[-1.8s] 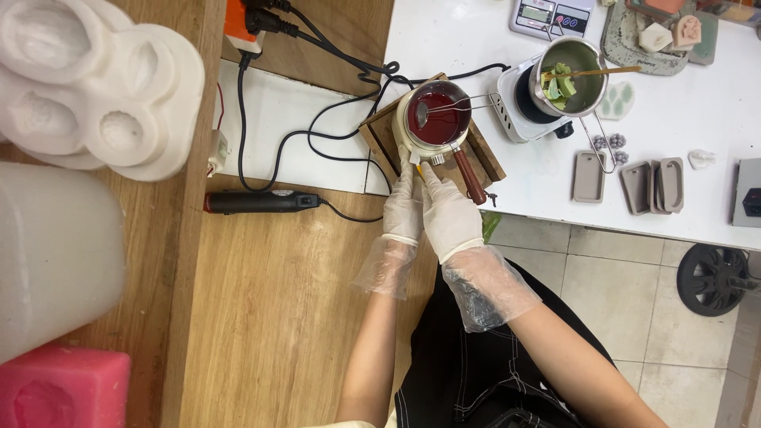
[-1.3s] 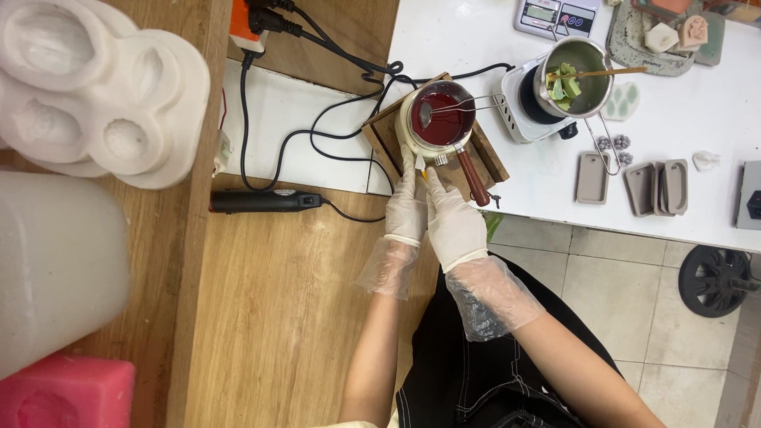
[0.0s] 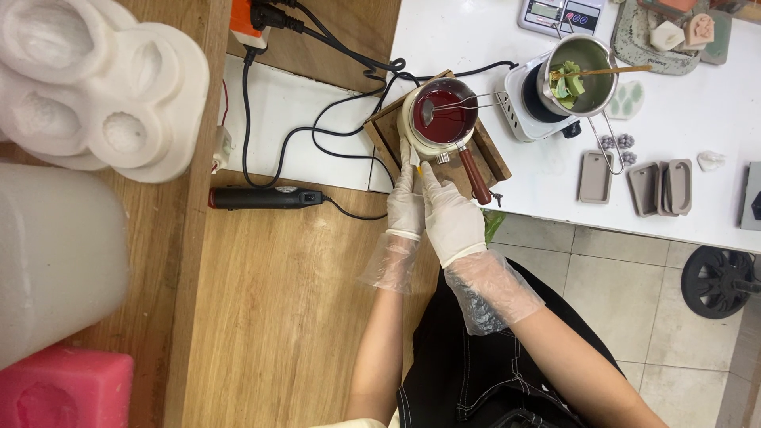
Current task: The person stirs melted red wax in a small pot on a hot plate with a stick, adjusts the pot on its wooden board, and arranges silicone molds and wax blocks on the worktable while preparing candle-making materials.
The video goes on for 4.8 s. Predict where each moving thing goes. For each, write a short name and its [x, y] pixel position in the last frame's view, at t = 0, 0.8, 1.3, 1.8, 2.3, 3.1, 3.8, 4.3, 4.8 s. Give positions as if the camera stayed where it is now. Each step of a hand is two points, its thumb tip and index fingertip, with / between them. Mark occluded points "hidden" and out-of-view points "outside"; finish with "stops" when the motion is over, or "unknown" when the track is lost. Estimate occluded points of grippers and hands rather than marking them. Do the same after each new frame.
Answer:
yellow-handled palette knife: [419, 169] [479, 164] [524, 194] [569, 225] [609, 201] [604, 182] [593, 181] [595, 177] [581, 172]
left hand: [420, 180]/[406, 143] [413, 172]/[411, 150] [478, 185]/[488, 154] [526, 194]/[547, 172] [594, 184]/[616, 163] [603, 165]/[607, 150] [594, 165]/[600, 152] [582, 167]/[587, 154] [544, 180]/[547, 160]
right hand: [429, 197]/[427, 162] [490, 191]/[486, 156] [537, 225]/[542, 190] [588, 253]/[578, 217] [642, 221]/[595, 207] [639, 200]/[594, 190] [631, 197]/[583, 190] [632, 193]/[584, 187] [615, 191]/[574, 177]

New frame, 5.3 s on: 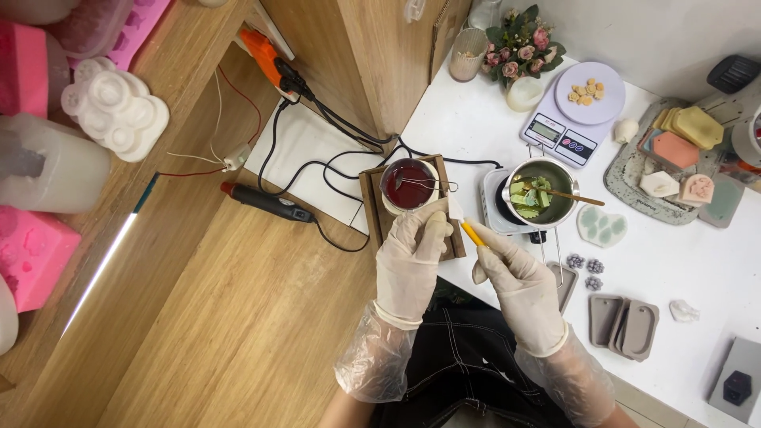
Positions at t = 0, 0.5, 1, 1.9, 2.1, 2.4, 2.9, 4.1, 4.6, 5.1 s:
yellow-handled palette knife: [468, 231] [468, 229] [464, 233] [436, 201] [437, 203] [444, 210] [473, 241] [400, 253] [391, 251] [385, 248]
left hand: [441, 221]/[446, 202] [431, 215]/[441, 206] [439, 211]/[443, 208] [423, 230]/[435, 232] [423, 230]/[436, 235] [425, 229]/[439, 236] [425, 228]/[433, 232] [391, 208]/[390, 234] [395, 213]/[387, 233] [395, 215]/[392, 234]
right hand: [481, 256]/[474, 229] [480, 254]/[474, 225] [474, 256]/[468, 225] [452, 219]/[442, 200] [464, 222]/[445, 199] [478, 231]/[453, 203] [482, 258]/[480, 238] [401, 268]/[407, 259] [384, 264]/[390, 258] [377, 258]/[382, 255]

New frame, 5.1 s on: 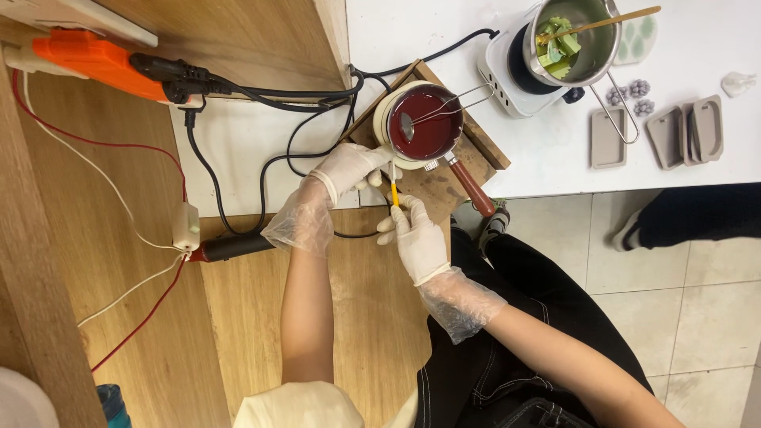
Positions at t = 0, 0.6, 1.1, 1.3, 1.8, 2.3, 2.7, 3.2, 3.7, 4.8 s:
yellow-handled palette knife: [395, 193] [412, 234] [462, 201] [491, 176] [469, 154] [447, 124] [463, 126] [439, 148] [436, 122] [432, 139]
small steel pot of red wax with wooden handle: [423, 124] [423, 124] [423, 124] [423, 124] [423, 124] [408, 132] [407, 138] [405, 144] [390, 146] [390, 145]
left hand: [392, 150]/[397, 175] [395, 143]/[400, 173] [392, 137]/[392, 155] [356, 125]/[367, 143] [365, 176]/[355, 178] [424, 167]/[447, 174] [418, 171]/[441, 178] [427, 173]/[451, 179] [423, 174]/[446, 181] [422, 176]/[443, 182]
right hand: [394, 211]/[395, 202] [423, 254]/[414, 239] [469, 225]/[457, 206] [494, 205]/[485, 188] [488, 168]/[478, 150] [484, 142]/[456, 118] [486, 136]/[468, 119] [457, 153]/[443, 138] [475, 112]/[443, 108] [484, 136]/[435, 131]

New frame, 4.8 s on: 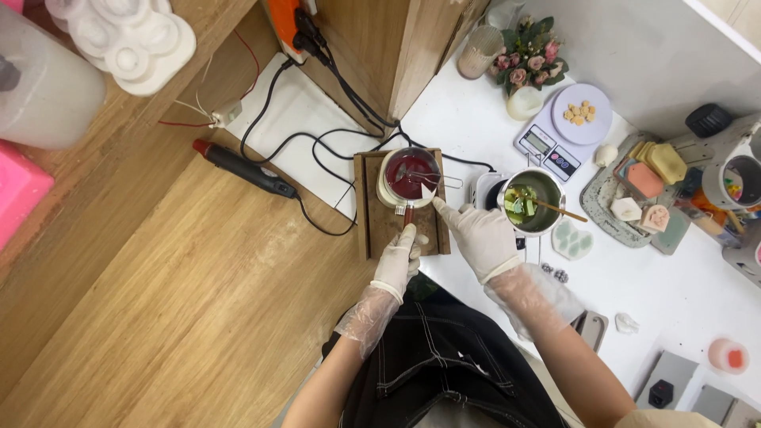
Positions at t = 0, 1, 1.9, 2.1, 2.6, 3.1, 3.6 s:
yellow-handled palette knife: [435, 201] [451, 212] [472, 178] [456, 178] [442, 174] [447, 213] [444, 201]
right hand: [468, 220]/[440, 196] [463, 233]/[456, 211] [479, 168]/[462, 170] [464, 167]/[449, 172] [449, 173]/[441, 173] [457, 244]/[445, 223] [450, 210]/[440, 199]

